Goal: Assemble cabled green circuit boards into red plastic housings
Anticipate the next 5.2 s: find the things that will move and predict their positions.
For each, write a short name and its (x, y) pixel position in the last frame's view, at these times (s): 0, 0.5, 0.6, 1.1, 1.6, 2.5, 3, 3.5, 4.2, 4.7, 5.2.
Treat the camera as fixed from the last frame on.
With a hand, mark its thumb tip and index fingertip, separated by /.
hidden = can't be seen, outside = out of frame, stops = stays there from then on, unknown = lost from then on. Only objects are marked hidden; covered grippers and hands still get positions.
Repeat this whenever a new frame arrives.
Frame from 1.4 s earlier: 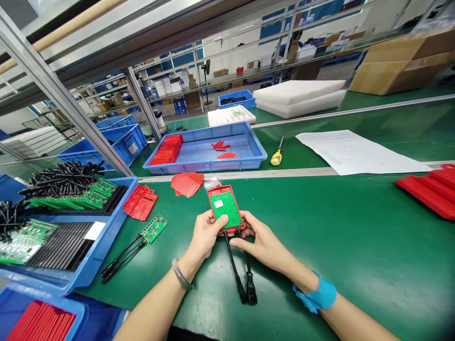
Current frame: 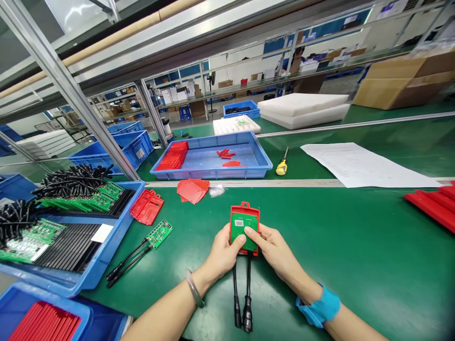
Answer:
red housing with cabled green circuit board: (245, 229) (227, 220) (226, 219) (227, 219) (234, 226) (249, 236) (250, 235) (255, 238) (240, 245) (233, 241) (236, 247)
flat red plastic cover: hidden hidden hidden (220, 191) (252, 231) (251, 236) (251, 235) (255, 238) (240, 241) (233, 238) (235, 244)
left hand: (248, 235)/(248, 225) (228, 221)/(234, 216) (227, 221)/(232, 214) (229, 221)/(233, 216) (233, 224)/(244, 225) (239, 228)/(252, 233) (246, 233)/(255, 229) (248, 237)/(258, 229) (246, 251)/(245, 241) (248, 244)/(242, 241) (250, 248)/(240, 252)

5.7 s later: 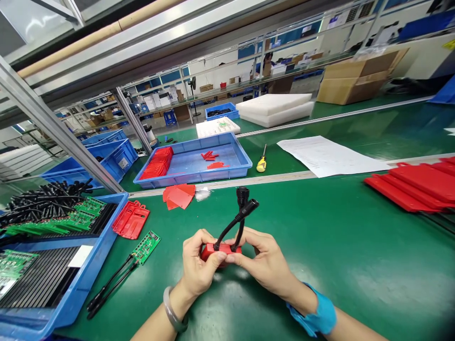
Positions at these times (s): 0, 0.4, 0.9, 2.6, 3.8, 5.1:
red housing with cabled green circuit board: (221, 251) (219, 230) (217, 237) hidden hidden hidden
flat red plastic cover: (221, 246) (220, 229) (218, 236) hidden hidden hidden
green circuit board with two black cables: (145, 247) (145, 247) (145, 247) (127, 260) (220, 214) (206, 235)
red plastic housing shell: (132, 220) (132, 220) (132, 220) (132, 220) (151, 215) (206, 230)
left hand: (223, 250)/(218, 249) (236, 260)/(234, 237) (211, 225)/(213, 218) (165, 247)/(165, 224) (163, 209)/(151, 197) (211, 224)/(202, 203)
right hand: (224, 251)/(232, 251) (236, 232)/(222, 229) (231, 235)/(219, 226) unknown

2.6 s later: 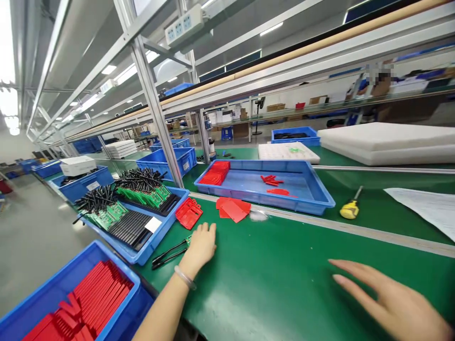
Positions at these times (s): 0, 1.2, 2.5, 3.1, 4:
green circuit board with two black cables: (192, 241) (302, 237) (277, 249) (282, 256) (263, 247)
red plastic housing shell: (190, 213) (209, 214) (266, 250) (273, 259) (253, 250)
left hand: (215, 247)/(218, 228) (222, 214)/(212, 199) (275, 246)/(265, 223) (283, 256)/(277, 229) (256, 240)/(256, 228)

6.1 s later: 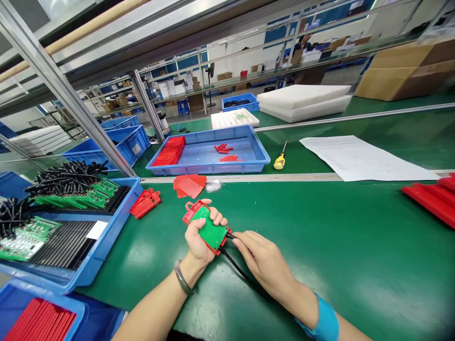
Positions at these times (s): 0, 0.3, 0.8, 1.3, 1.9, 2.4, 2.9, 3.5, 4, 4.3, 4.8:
green circuit board with two black cables: (210, 228) (211, 229) (210, 228) (208, 228) (214, 229) (213, 232) (218, 231) (237, 211) (242, 215) stops
red plastic housing shell: (208, 226) (209, 227) (208, 226) (207, 227) (213, 227) (211, 230) (217, 229) (237, 209) (243, 212) stops
left hand: (206, 219)/(207, 204) (207, 220)/(209, 205) (205, 220)/(206, 205) (204, 219)/(206, 203) (212, 220)/(220, 207) (210, 221)/(217, 208) (217, 225)/(230, 208) (238, 223)/(234, 222) (245, 232)/(239, 222) (247, 234)/(237, 224) (242, 231)/(236, 226)
right hand: (237, 239)/(233, 243) (235, 240)/(235, 245) (231, 235)/(231, 250) (230, 234)/(229, 248) (224, 248)/(221, 238) (216, 256)/(222, 272) (225, 243)/(222, 236) (243, 223)/(239, 224) (243, 225)/(245, 224) (243, 224)/(237, 214) (240, 224)/(239, 216)

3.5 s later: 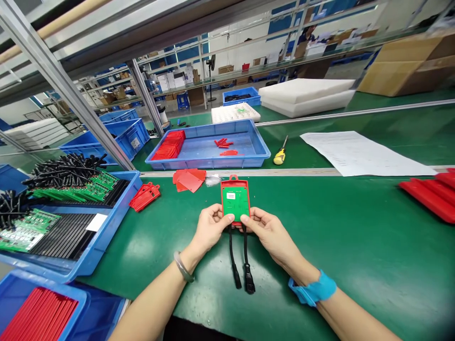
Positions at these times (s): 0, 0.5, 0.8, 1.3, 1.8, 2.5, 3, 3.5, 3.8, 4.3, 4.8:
green circuit board with two black cables: (236, 204) (241, 208) (239, 210) (240, 211) (247, 214) (253, 215) (242, 207) (237, 215) (237, 213) (221, 209) (222, 212)
red plastic housing shell: (236, 202) (242, 205) (240, 207) (241, 208) (248, 212) (254, 213) (242, 205) (238, 213) (237, 211) (221, 208) (222, 210)
left hand: (237, 215)/(233, 215) (244, 224)/(238, 215) (246, 227)/(236, 217) (241, 224)/(235, 219) (249, 227)/(244, 217) (252, 230)/(235, 224) (246, 219)/(231, 214) (244, 232)/(239, 216) (246, 230)/(239, 213) (234, 214)/(230, 211) (240, 217)/(231, 215)
right hand: (242, 215)/(238, 216) (242, 217)/(244, 217) (242, 216)/(236, 207) (238, 217)/(238, 209) (247, 210)/(243, 201) (241, 218)/(243, 209) (244, 211)/(239, 204) (238, 221)/(238, 221) (240, 219)/(239, 219) (238, 222)/(236, 215) (236, 222)/(241, 224)

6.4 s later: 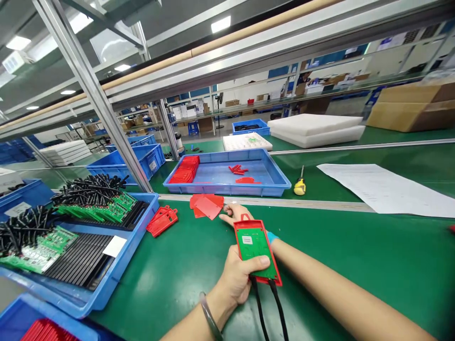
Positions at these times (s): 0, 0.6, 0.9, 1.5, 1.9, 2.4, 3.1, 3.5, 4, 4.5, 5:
green circuit board with two black cables: (256, 252) (251, 248) (261, 257) (261, 263) hidden hidden hidden hidden hidden hidden hidden
red plastic housing shell: (256, 250) (252, 247) (261, 255) (269, 268) (278, 270) (280, 270) (294, 289) (270, 266) (271, 273) (273, 271) (263, 266)
flat red plastic cover: (209, 207) (239, 208) (295, 225) (285, 270) (282, 270) (282, 271) (297, 282) (272, 261) (273, 267) (275, 266) (265, 258)
left hand: (272, 258)/(267, 250) (266, 253)/(262, 248) (261, 246)/(268, 249) (257, 245)/(280, 253) (262, 248)/(285, 262) (272, 256)/(282, 258) (298, 311)/(313, 306) (279, 275)/(271, 264) (288, 279)/(281, 271) (274, 272)/(269, 267) (280, 286)/(288, 282)
right hand: (221, 216)/(228, 214) (246, 201)/(253, 207) (315, 218)/(310, 212) (288, 242)/(286, 242) (283, 242)/(283, 243) (288, 246)/(279, 238) (281, 257)/(274, 260) (297, 280)/(274, 250) (288, 271)/(292, 280) (283, 282)/(281, 265) (290, 271)/(276, 264)

